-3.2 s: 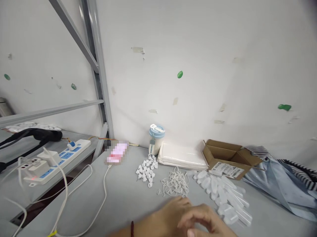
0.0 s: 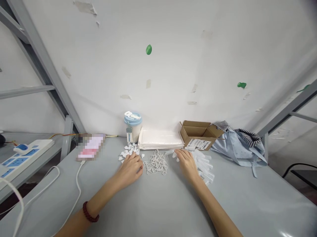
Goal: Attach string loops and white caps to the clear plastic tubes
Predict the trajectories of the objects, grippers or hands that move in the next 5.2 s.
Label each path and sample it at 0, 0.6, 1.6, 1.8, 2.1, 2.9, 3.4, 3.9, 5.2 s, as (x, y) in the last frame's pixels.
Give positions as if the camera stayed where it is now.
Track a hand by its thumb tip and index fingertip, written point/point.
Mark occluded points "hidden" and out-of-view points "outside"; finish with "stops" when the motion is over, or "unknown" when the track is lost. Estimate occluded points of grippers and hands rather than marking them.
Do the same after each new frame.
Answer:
clear plastic tube: (170, 152) (156, 169) (156, 171) (156, 170) (157, 174) (140, 175) (112, 189) (109, 192) hidden
white string loop: hidden (145, 158) hidden hidden hidden hidden (121, 174) (119, 175) hidden
left hand: (142, 168)/(142, 172) (143, 160)/(146, 161) (149, 175)/(159, 172) (149, 175)/(160, 173) (151, 178)/(160, 171) (135, 182)/(141, 169) (108, 196)/(117, 180) (102, 199)/(114, 182) (139, 164)/(144, 169)
right hand: (181, 157)/(172, 151) (156, 172)/(154, 162) (156, 176)/(156, 171) (156, 176)/(157, 173) (156, 175)/(158, 171) (160, 170)/(161, 169) (168, 163)/(169, 166) (171, 160)/(171, 163) (183, 161)/(174, 158)

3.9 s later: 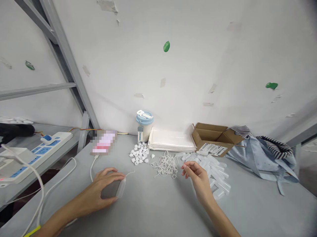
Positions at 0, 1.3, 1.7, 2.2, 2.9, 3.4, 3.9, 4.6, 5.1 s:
clear plastic tube: hidden hidden hidden (168, 176) (169, 176) (170, 177) (172, 178) (152, 188) (127, 189)
white string loop: hidden hidden (149, 162) (159, 171) hidden hidden hidden hidden (135, 173)
left hand: (113, 194)/(124, 179) (149, 164)/(154, 169) (150, 161)/(153, 164) (159, 169)/(164, 171) (162, 179)/(172, 182) (170, 187)/(174, 173) (171, 187)/(175, 176) (148, 193)/(155, 180) (119, 195)/(131, 181)
right hand: (184, 165)/(184, 167) (194, 165)/(185, 162) (196, 167)/(184, 163) (170, 180)/(165, 174) (170, 178)/(167, 174) (171, 176)/(171, 174) (172, 175)/(171, 171) (166, 181)/(164, 182) (170, 176)/(169, 181)

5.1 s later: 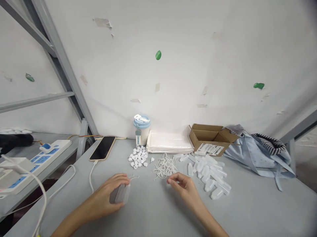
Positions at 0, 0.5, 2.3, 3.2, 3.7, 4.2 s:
clear plastic tube: hidden hidden hidden (177, 172) (170, 180) (170, 178)
left hand: (119, 200)/(130, 186) (116, 202)/(130, 184) (170, 186)/(178, 187) (161, 165)/(165, 162) (161, 169)/(161, 171) (163, 173)/(169, 174)
right hand: (168, 178)/(168, 184) (169, 180)/(168, 184) (188, 170)/(185, 171) (178, 174)/(176, 170) (170, 181)/(170, 180) (171, 180)/(172, 181)

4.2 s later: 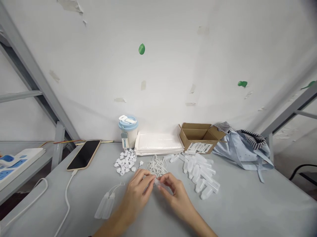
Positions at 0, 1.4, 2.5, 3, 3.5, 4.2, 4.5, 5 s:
clear plastic tube: (158, 183) (164, 176) (151, 184) (153, 182) (155, 181) (156, 178) (158, 179) (157, 182)
white string loop: hidden hidden (145, 170) (149, 170) (150, 170) (148, 171) (150, 175) hidden
left hand: (151, 178)/(157, 179) (148, 175)/(152, 172) (143, 162)/(145, 164) (146, 164)/(146, 165) (146, 166)/(147, 166) (151, 174)/(151, 171) (152, 178)/(153, 177) (154, 181)/(157, 175)
right hand: (159, 185)/(160, 186) (164, 174)/(165, 172) (151, 188)/(148, 180) (153, 186)/(152, 173) (156, 186)/(154, 171) (156, 182)/(153, 174) (158, 181)/(155, 173) (159, 178)/(156, 175)

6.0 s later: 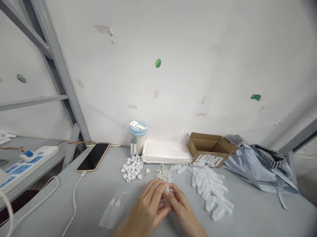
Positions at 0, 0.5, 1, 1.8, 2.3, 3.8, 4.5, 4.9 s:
clear plastic tube: (167, 195) (166, 194) (125, 209) (121, 216) (120, 214) stops
clear plastic tube: hidden hidden hidden hidden hidden hidden (171, 168) (161, 187)
left hand: (167, 201)/(171, 186) (165, 200)/(171, 185) (115, 222)/(129, 198) (115, 228)/(128, 204) (113, 224)/(127, 203) (158, 164)/(161, 169) (149, 169)/(150, 171) (156, 180)/(156, 182)
right hand: (165, 188)/(161, 189) (163, 192)/(159, 188) (186, 170)/(184, 171) (180, 171)/(180, 175) (182, 175)/(181, 179) (177, 168)/(173, 170) (177, 173)/(175, 168) (165, 190)/(166, 188)

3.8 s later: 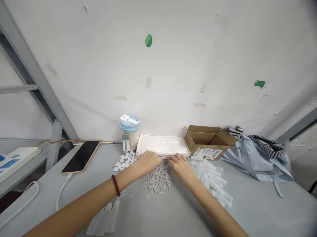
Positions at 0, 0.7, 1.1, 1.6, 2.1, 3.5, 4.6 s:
clear plastic tube: hidden (168, 166) (156, 188) (156, 190) (155, 197) (175, 177) (159, 196)
white string loop: hidden hidden hidden hidden hidden (171, 213) (149, 190)
left hand: (154, 161)/(157, 167) (142, 169)/(144, 171) (151, 181)/(151, 182) (150, 180)/(150, 181) (152, 183)/(153, 200) (165, 210)/(171, 217) (147, 192)/(154, 190)
right hand: (174, 164)/(170, 166) (175, 171)/(172, 166) (161, 192)/(163, 188) (159, 197)/(161, 192) (157, 205)/(157, 202) (175, 183)/(176, 179) (160, 200)/(158, 198)

